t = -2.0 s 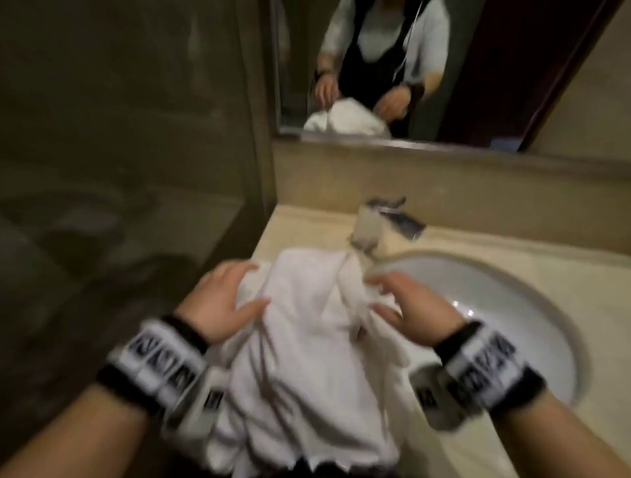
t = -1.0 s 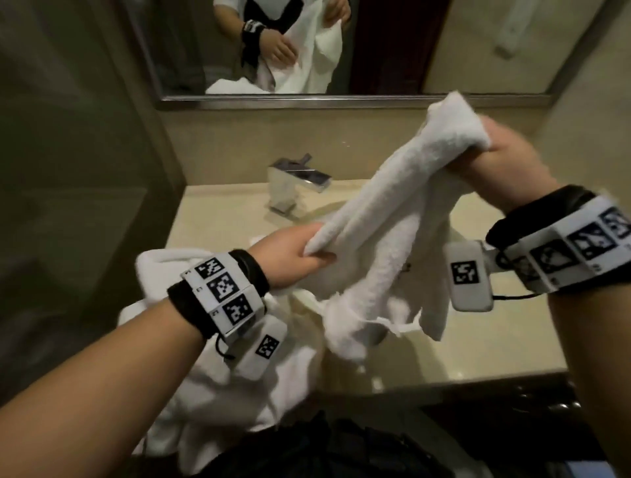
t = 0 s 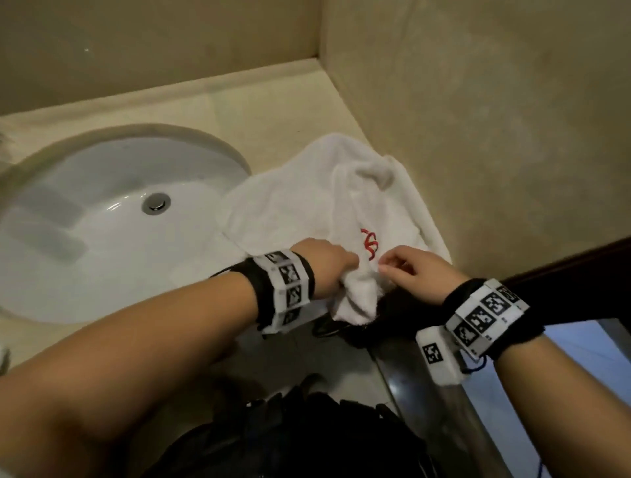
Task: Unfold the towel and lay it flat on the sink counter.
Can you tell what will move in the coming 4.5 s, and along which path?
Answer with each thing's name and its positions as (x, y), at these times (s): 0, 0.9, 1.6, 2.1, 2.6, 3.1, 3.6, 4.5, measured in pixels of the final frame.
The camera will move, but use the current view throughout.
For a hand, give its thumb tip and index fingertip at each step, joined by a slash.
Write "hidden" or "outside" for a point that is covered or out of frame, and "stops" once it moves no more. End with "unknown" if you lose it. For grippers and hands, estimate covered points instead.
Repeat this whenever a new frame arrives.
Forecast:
white towel with red flower logo: (330, 212) (310, 209) (227, 80) (241, 138) (243, 162) (263, 175) (251, 151) (273, 189)
left hand: (341, 279)/(353, 262) (340, 37)/(338, 10) outside (105, 72)/(107, 64) (136, 104)/(135, 97) (240, 312)/(244, 282) (241, 251)/(245, 239) (159, 297)/(178, 292)
right hand: (376, 267)/(376, 263) (354, 205)/(356, 186) outside (319, 14)/(315, 3) (289, 48)/(285, 48) (288, 325)/(284, 293) (311, 232)/(310, 226) (372, 273)/(370, 263)

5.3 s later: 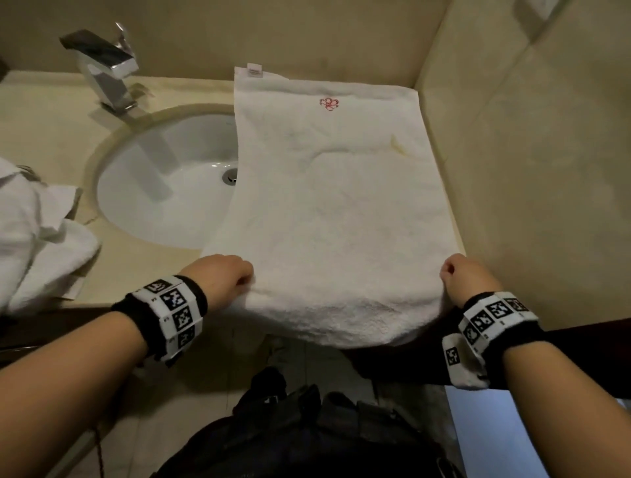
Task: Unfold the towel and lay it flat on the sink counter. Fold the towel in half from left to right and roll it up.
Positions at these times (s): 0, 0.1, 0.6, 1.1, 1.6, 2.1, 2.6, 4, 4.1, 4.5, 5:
white towel with red flower logo: (340, 212) (339, 213) (323, 200) (317, 183) (324, 188) (331, 205) (308, 192) (357, 192) (376, 203) (378, 199) (350, 176)
left hand: (249, 282)/(248, 281) (247, 291)/(247, 289) (236, 145)/(229, 145) (232, 132)/(235, 135) (251, 149)/(248, 142) (229, 269)/(239, 258) (224, 271)/(237, 268) (345, 183)/(345, 179) (382, 174)/(382, 171) (371, 196)/(384, 187) (301, 127)/(316, 133)
right hand: (446, 270)/(445, 272) (447, 272)/(448, 275) (406, 148)/(405, 148) (407, 131)/(407, 134) (413, 149)/(416, 148) (435, 264)/(439, 267) (240, 289)/(242, 294) (457, 340)/(446, 334) (497, 336)/(487, 330) (418, 241)/(430, 227) (363, 179)/(373, 176)

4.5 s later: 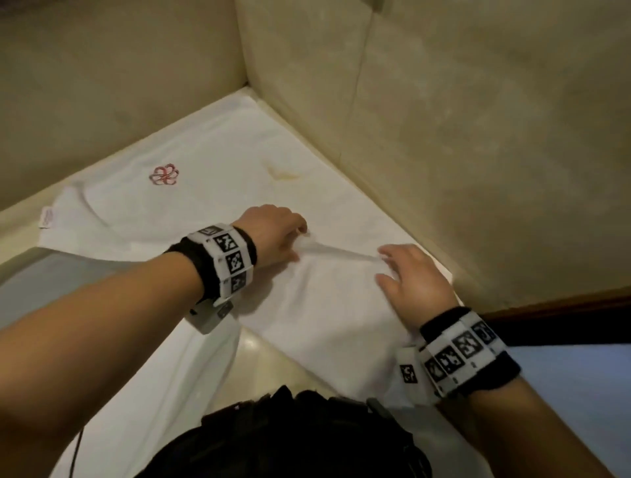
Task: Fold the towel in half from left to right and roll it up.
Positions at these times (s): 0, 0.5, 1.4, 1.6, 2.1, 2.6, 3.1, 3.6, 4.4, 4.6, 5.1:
white towel with red flower logo: (306, 241) (258, 234) (275, 207) (277, 207) (268, 202) (267, 206) (270, 204) (274, 207) (287, 230) (296, 232) (279, 253)
left hand: (300, 250)/(304, 227) (160, 220)/(183, 210) (118, 127)/(102, 98) (172, 168)/(162, 170) (180, 164)/(160, 159) (174, 159)/(157, 158) (175, 142)/(158, 144) (180, 156)/(156, 161) (240, 225)/(235, 223) (245, 229)/(240, 230) (221, 253)/(220, 252)
right hand: (380, 272)/(379, 247) (280, 240)/(286, 225) (307, 152)/(313, 157) (296, 157)/(305, 142) (261, 112)/(270, 115) (260, 114)/(275, 117) (262, 112)/(271, 107) (279, 133)/(288, 127) (326, 200)/(315, 192) (336, 185)/(334, 184) (319, 235)/(305, 225)

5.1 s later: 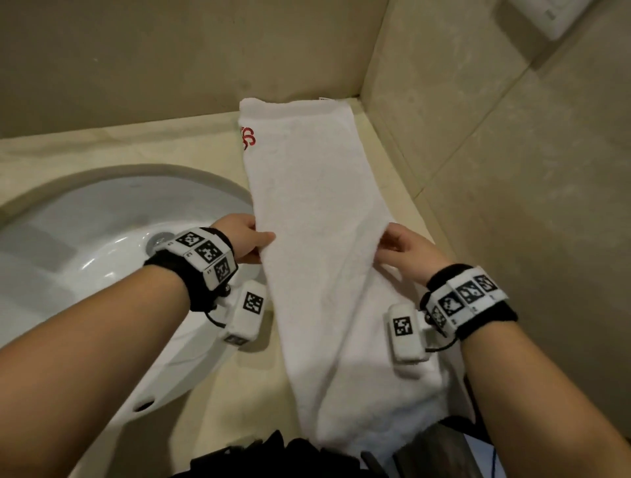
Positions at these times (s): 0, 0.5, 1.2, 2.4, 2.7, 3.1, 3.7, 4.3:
white towel with red flower logo: (325, 256) (337, 259) (345, 251) (332, 256) (333, 258) (336, 258) (325, 253) (342, 263)
left hand: (276, 233)/(274, 232) (292, 261)/(282, 266) (318, 325)/(311, 328) (288, 266)/(283, 274) (283, 244)/(278, 255) (281, 225)/(277, 236) (268, 163)/(251, 139) (265, 174)/(268, 160)
right hand: (372, 254)/(362, 239) (419, 268)/(404, 275) (449, 316)/(444, 332) (408, 271)/(423, 285) (396, 241)/(412, 255) (393, 224)/(405, 235) (352, 162)/(350, 144) (343, 167)/(347, 159)

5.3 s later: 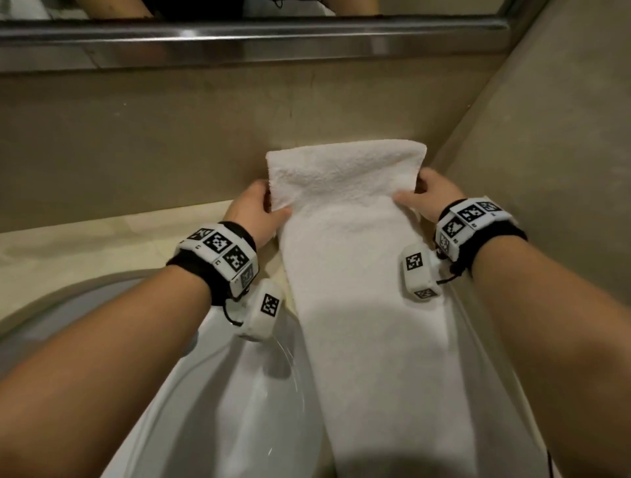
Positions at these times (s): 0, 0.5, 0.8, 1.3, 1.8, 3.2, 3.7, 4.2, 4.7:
white towel with red flower logo: (370, 301) (374, 310) (374, 310) (378, 290) (350, 285) (344, 267) (341, 259) (345, 261) (347, 257)
left hand: (289, 203)/(274, 185) (281, 228)/(263, 206) (375, 428)/(375, 402) outside outside outside outside/(336, 475) outside/(369, 473) (361, 444)/(351, 411)
right hand: (391, 194)/(403, 178) (425, 200)/(427, 190) (488, 346)/(477, 335) outside outside outside (475, 477)/(465, 448) (456, 477)/(437, 453) (440, 452)/(436, 431)

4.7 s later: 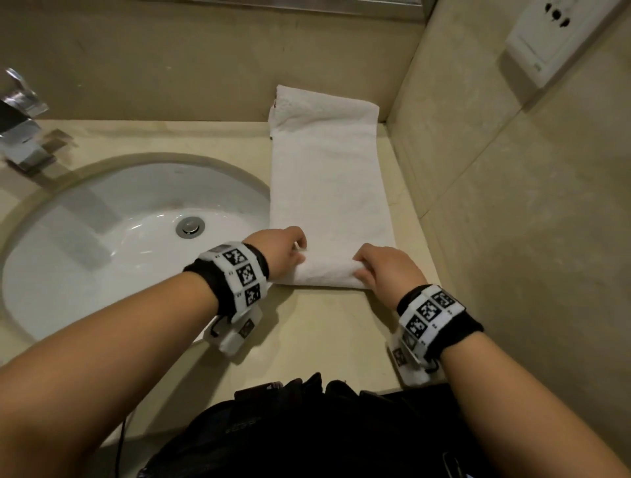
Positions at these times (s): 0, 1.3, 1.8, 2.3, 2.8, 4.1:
white towel with red flower logo: (327, 197) (333, 228) (335, 236) (332, 242) (330, 254) (333, 287)
left hand: (304, 254)/(303, 243) (314, 301)/(313, 261) (314, 308)/(309, 267) (320, 303)/(314, 266) (324, 308)/(311, 279) (327, 335)/(320, 268)
right hand: (356, 267)/(358, 261) (353, 274)/(353, 271) (352, 288)/(360, 278) (364, 282)/(377, 260) (350, 296)/(361, 267) (333, 287)/(345, 279)

